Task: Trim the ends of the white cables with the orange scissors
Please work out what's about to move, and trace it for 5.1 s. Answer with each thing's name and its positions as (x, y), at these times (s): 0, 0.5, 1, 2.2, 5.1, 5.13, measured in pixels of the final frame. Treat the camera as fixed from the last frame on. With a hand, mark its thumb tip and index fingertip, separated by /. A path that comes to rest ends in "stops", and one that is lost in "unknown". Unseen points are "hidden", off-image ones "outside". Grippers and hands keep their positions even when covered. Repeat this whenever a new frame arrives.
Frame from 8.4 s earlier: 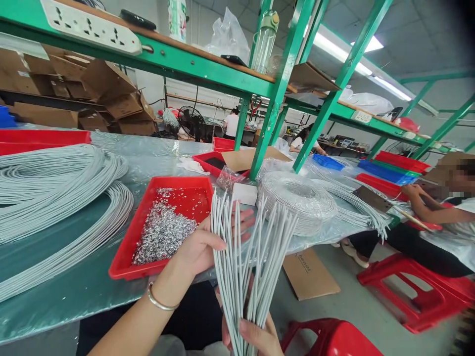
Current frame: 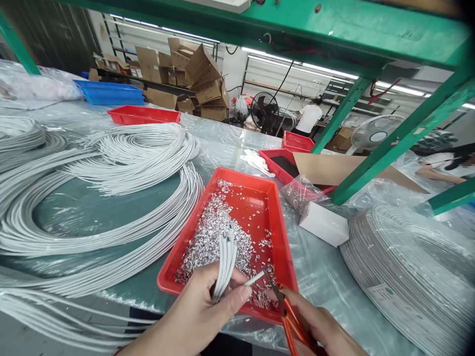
bundle of white cables: (225, 272) (225, 263) (221, 261) (219, 256) (228, 271) (227, 270)
orange scissors: hidden hidden hidden (277, 277) (285, 313) (284, 312)
left hand: (248, 289)/(242, 290) (244, 280)/(241, 287) (240, 276)/(244, 283) (235, 271)/(238, 283) (250, 285)/(246, 297) (247, 284)/(246, 300)

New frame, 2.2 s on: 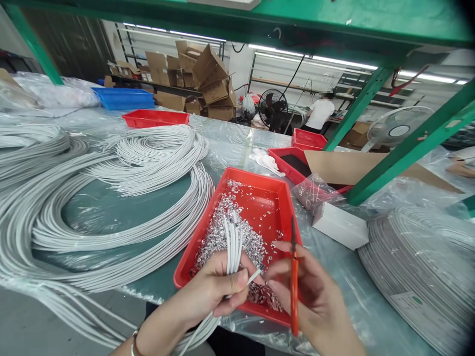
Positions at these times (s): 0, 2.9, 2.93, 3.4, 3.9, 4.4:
bundle of white cables: (233, 257) (243, 272) (242, 272) (239, 268) (237, 267) (241, 276)
orange scissors: (294, 280) (302, 318) (300, 316) (299, 290) (314, 302) (296, 264)
left hand: (250, 273)/(253, 284) (266, 287)/(261, 299) (263, 287)/(261, 302) (263, 280)/(260, 298) (268, 282)/(254, 293) (262, 287)/(270, 286)
right hand: (272, 279)/(276, 245) (310, 340)/(285, 293) (311, 341)/(285, 294) (261, 282)/(267, 284) (279, 319)/(289, 321) (289, 263)/(287, 254)

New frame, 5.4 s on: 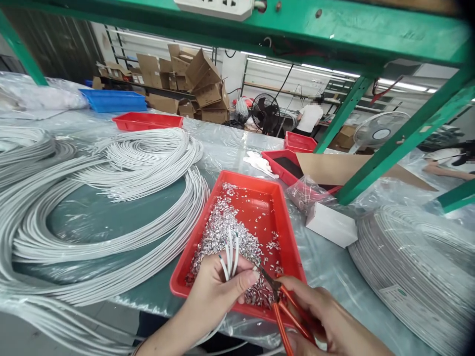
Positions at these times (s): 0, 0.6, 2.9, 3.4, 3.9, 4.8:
bundle of white cables: (230, 265) (233, 270) hidden hidden (236, 261) (233, 249)
orange scissors: (283, 305) (286, 305) hidden hidden (294, 273) (287, 282)
left hand: (262, 270)/(250, 276) (256, 279)/(252, 283) unknown
right hand: (288, 327)/(271, 296) (293, 318)/(275, 280) unknown

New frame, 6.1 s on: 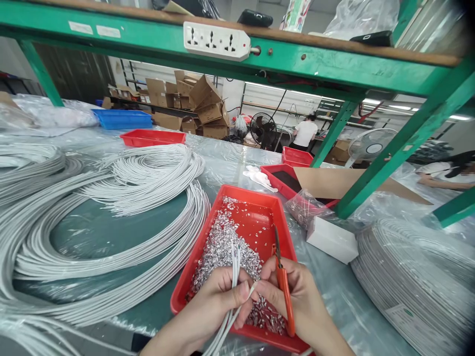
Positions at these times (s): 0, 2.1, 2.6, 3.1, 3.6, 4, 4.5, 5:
orange scissors: (283, 282) (285, 299) (285, 298) (286, 298) (290, 303) (287, 302) (306, 282) (283, 265)
left hand: (252, 284)/(253, 301) (254, 275)/(246, 279) (256, 277)/(246, 280) (257, 281)/(247, 278) (250, 277)/(253, 290) (255, 274)/(254, 282) (257, 282)/(254, 293) (258, 281)/(255, 291)
right hand: (250, 291)/(264, 285) (298, 332)/(273, 280) unknown

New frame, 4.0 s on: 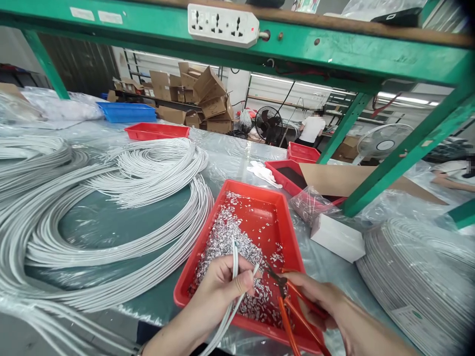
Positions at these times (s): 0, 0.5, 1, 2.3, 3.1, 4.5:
orange scissors: (291, 300) (311, 281) (289, 263) (283, 251) (288, 303) (297, 285)
left hand: (259, 271)/(257, 278) (261, 279)/(257, 290) (262, 278)/(258, 287) (246, 259)/(258, 276) (260, 275)/(253, 287) (252, 272)/(248, 298)
right hand: (310, 355)/(283, 278) (303, 297)/(295, 251) (271, 273)/(271, 240) (274, 253)/(277, 231) (297, 324)/(275, 282) (283, 292)/(274, 273)

